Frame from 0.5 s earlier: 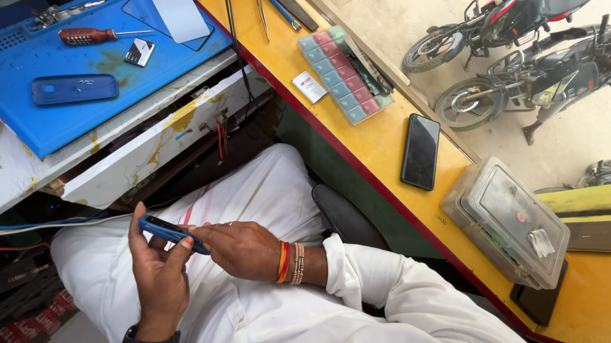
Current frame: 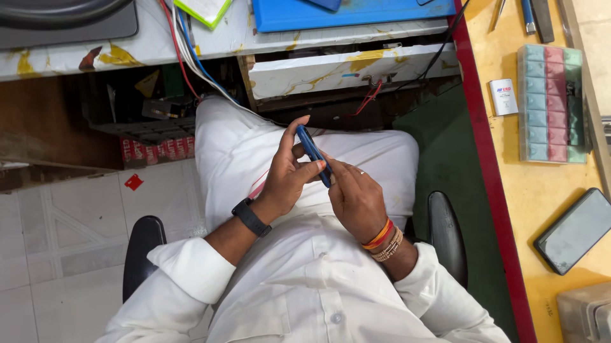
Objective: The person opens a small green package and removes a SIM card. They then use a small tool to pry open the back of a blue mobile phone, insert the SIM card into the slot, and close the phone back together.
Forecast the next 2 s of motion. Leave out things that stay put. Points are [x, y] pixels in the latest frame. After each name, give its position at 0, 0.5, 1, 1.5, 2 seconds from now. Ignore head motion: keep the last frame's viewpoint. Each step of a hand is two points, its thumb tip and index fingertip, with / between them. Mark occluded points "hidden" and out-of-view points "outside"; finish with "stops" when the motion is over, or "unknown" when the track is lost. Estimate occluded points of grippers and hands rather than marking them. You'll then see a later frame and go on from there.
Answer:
blue mobile phone: [314, 155] [329, 178] [323, 191] [317, 196] [317, 194]
left hand: [320, 165]/[305, 119] [335, 190]/[327, 138] [325, 208]/[324, 148] [320, 217]/[319, 160] [318, 215]/[320, 165]
right hand: [336, 177]/[327, 155] [341, 167]/[336, 154] [335, 183]/[325, 157] [327, 190]/[321, 167] [328, 190]/[320, 167]

